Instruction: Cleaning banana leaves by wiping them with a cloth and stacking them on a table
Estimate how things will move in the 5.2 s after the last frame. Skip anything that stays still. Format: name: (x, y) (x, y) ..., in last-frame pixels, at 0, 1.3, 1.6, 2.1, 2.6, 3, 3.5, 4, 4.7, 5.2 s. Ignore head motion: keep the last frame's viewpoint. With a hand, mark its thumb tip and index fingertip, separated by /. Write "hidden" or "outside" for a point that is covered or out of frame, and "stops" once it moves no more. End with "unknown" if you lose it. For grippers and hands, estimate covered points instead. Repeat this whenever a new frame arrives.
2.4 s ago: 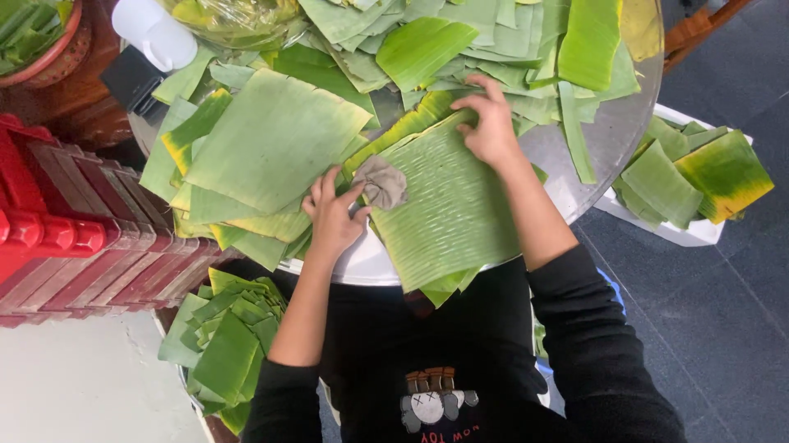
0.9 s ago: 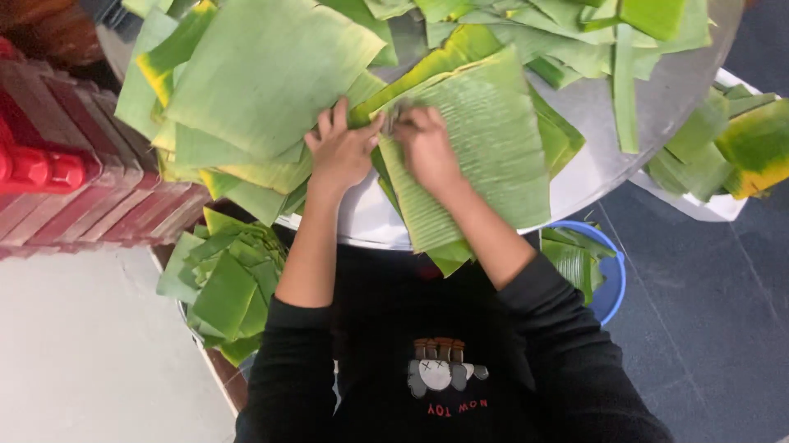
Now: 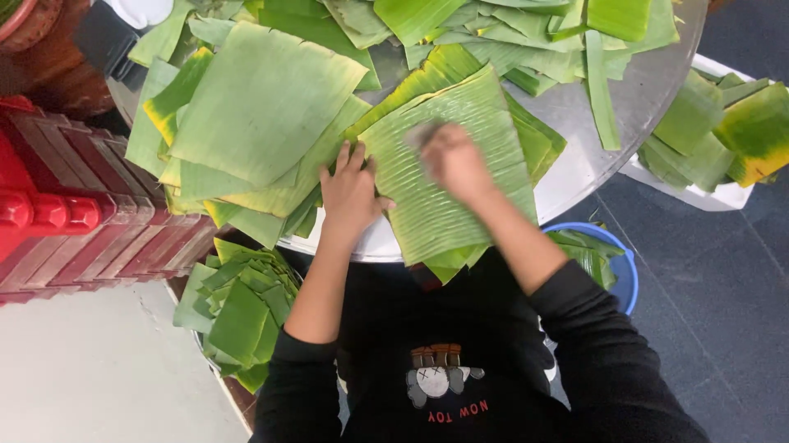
grey wiping cloth: (422, 135) (456, 177) (479, 201) (545, 194) (525, 150) (527, 136) (574, 151) (397, 109) (566, 146) (568, 142)
square yellow-edged banana leaf: (450, 170) (449, 161) (449, 162) (443, 157) (440, 159) (491, 179) (456, 168) (452, 181) (455, 173) (455, 170)
left hand: (393, 207)/(373, 161) (398, 214)/(375, 160) (398, 215)/(377, 160) (437, 262)/(437, 239) (422, 252)/(428, 244) (396, 206)/(414, 205) (381, 165)/(370, 140) (377, 180)/(364, 154) (380, 166)/(367, 125) (386, 156)/(378, 139)
right hand: (424, 156)/(423, 150) (460, 186)/(464, 186) (471, 206)/(476, 208) (552, 180)/(554, 186) (530, 148)/(535, 147) (543, 159)/(544, 152) (592, 132)/(589, 134) (408, 115)/(406, 117) (575, 147)/(577, 151) (572, 149)/(574, 150)

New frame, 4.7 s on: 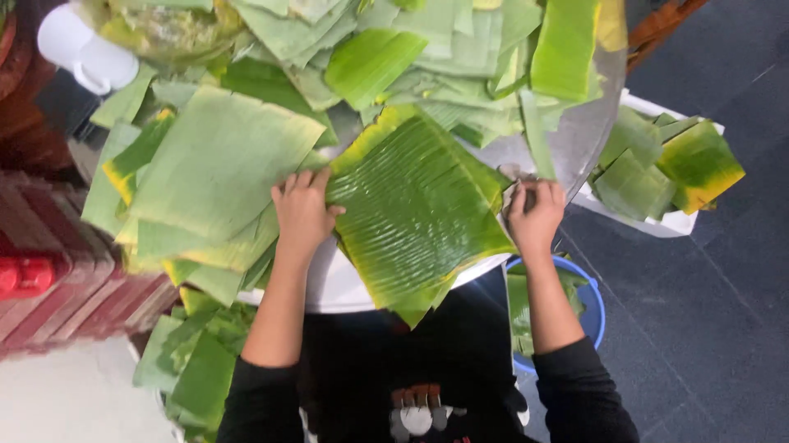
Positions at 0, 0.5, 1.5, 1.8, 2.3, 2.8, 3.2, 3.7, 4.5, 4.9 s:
grey wiping cloth: (513, 187) (514, 183) (517, 185) (516, 180) (511, 182) (478, 157) (371, 167) (354, 197) (399, 180) (359, 210)
square yellow-edged banana leaf: (413, 215) (413, 213) (212, 185) stops
tapered dark green banana leaf: hidden hidden (403, 202) (402, 201) (403, 222) (422, 217) (419, 220) (418, 217) (414, 223) (421, 215)
left hand: (341, 212)/(327, 174) (345, 203)/(336, 187) (419, 288)/(424, 261) (379, 278)/(391, 252) (448, 288)/(461, 266) (399, 255)/(378, 204) (376, 232)/(365, 203) (348, 237)/(330, 171) (372, 261)/(359, 199) (377, 257)/(361, 204)
right hand: (521, 188)/(524, 191) (519, 190)/(521, 191) (513, 185)/(522, 187) (515, 186)/(522, 189) (514, 184)/(521, 185) (480, 162)/(481, 160) (372, 178)/(370, 173) (360, 212)/(363, 211) (402, 188)/(396, 188) (364, 225)/(364, 213)

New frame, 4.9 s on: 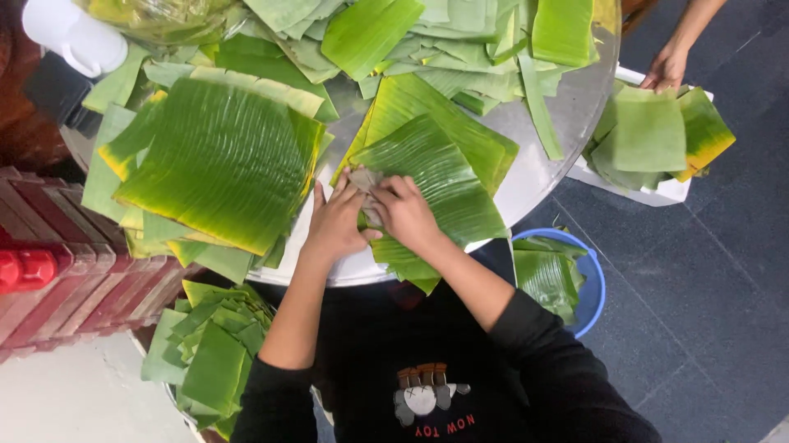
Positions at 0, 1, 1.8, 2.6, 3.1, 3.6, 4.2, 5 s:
grey wiping cloth: (366, 191) (382, 243) (537, 185) (338, 161) (383, 221) (349, 165) (346, 173) (462, 134)
tapered dark green banana leaf: (429, 191) (424, 189) (401, 211) (425, 180) (423, 184) (429, 193) (434, 188) (418, 197)
left hand: (388, 234)/(368, 183) (367, 240)/(368, 178) (375, 272)/(388, 255) (360, 207)/(346, 181) (364, 209)/(348, 178) (378, 225)/(349, 177) (378, 223)/(352, 183) (375, 226)/(347, 177)
right hand: (372, 205)/(371, 193) (391, 257)/(390, 257) (544, 187)/(546, 182) (350, 180)/(343, 172) (389, 244)/(375, 241) (354, 180)/(353, 175) (356, 181)/(358, 183) (467, 135)/(472, 136)

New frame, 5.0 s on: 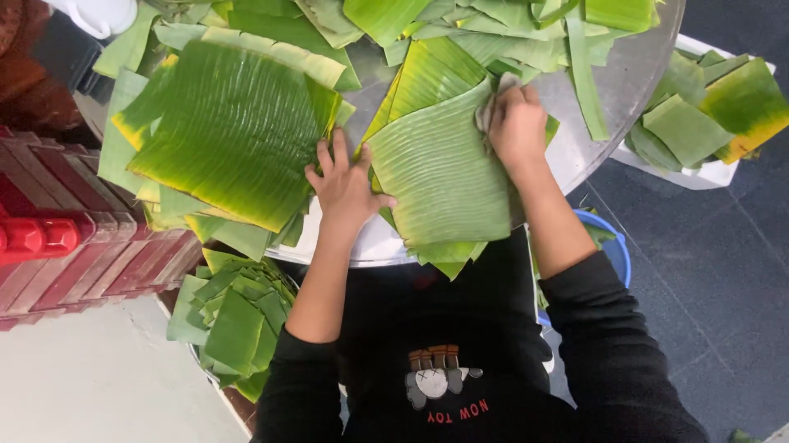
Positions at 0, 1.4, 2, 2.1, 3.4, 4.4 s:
grey wiping cloth: (493, 105) (482, 212) (539, 130) (537, 131) (391, 171) (459, 98)
tapered dark green banana leaf: (441, 175) (437, 169) (461, 176) (460, 177) (238, 137) (238, 137)
bright green banana leaf: (438, 74) (438, 74) (438, 74) (438, 74) (449, 195) (440, 187)
left hand: (394, 206)/(365, 152) (395, 209)/(363, 152) (391, 172)/(378, 143) (389, 171)/(378, 145) (416, 223)/(382, 177) (404, 205)/(373, 165)
right hand: (499, 106)/(504, 107) (484, 216)/(481, 212) (548, 125)/(550, 123) (548, 127)/(551, 126) (401, 176)/(394, 172) (458, 107)/(461, 103)

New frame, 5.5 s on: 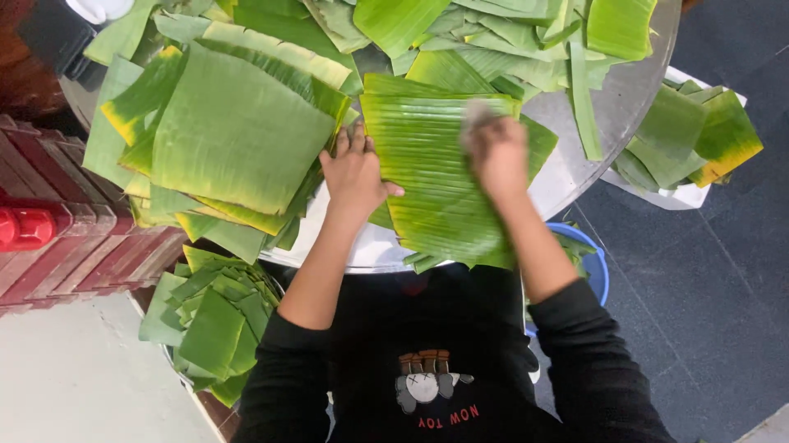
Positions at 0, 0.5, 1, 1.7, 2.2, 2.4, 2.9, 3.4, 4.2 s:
grey wiping cloth: (477, 123) (502, 151) (528, 216) (543, 260) (549, 232) (526, 219) (438, 220) (439, 184) (467, 188)
bright green banana leaf: (444, 172) (439, 169) (443, 169) (445, 167) (445, 181) (439, 161) (435, 149) (424, 121) (420, 127)
left hand: (401, 190)/(367, 141) (400, 192)/(368, 138) (397, 193)/(379, 144) (421, 218)/(444, 199) (411, 254)/(441, 225) (407, 221)/(427, 197) (419, 245)/(421, 217) (426, 217)/(421, 176) (422, 209)/(422, 175)
right hand: (475, 138)/(478, 136) (408, 215)/(407, 204) (527, 229)/(526, 228) (549, 249)/(545, 247) (563, 228)/(564, 222) (537, 216)/(537, 208) (438, 242)/(442, 240) (440, 204)/(447, 204) (474, 211)/(465, 208)

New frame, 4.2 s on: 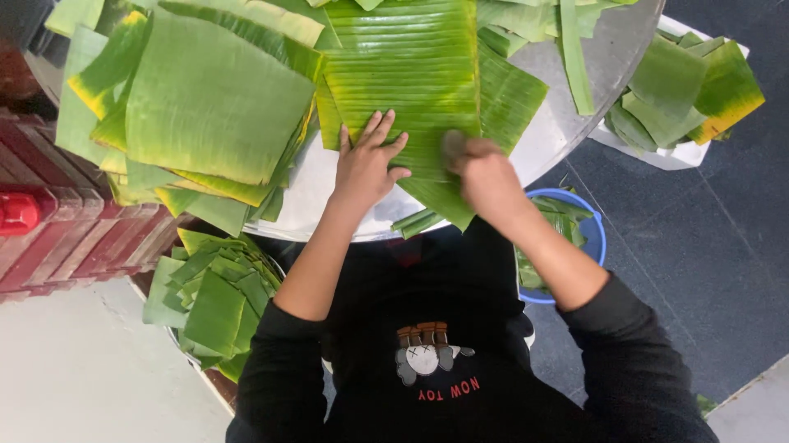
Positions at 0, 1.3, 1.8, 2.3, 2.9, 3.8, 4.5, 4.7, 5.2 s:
grey wiping cloth: (454, 150) (551, 176) (527, 185) (525, 182) (518, 121) hidden (397, 116) (392, 95) (400, 106)
bright green banana leaf: (401, 86) (402, 116) (412, 168) (406, 170) (411, 180) (462, 104) (424, 116) (426, 122) (430, 151)
left hand: (408, 174)/(406, 139) (398, 165)/(424, 144) (396, 175)/(428, 150) (449, 246)/(450, 202) (375, 110)/(342, 57) (402, 173)/(402, 171) (379, 235)/(377, 215) (362, 181)/(367, 174) (368, 155)/(356, 120)
right hand: (462, 174)/(452, 170) (591, 162)/(583, 163) (556, 166)/(552, 166) (553, 159)/(549, 156) (520, 120)/(521, 120) (537, 122)/(541, 124) (366, 134)/(368, 129) (362, 109)/(366, 108) (356, 109)/(358, 101)

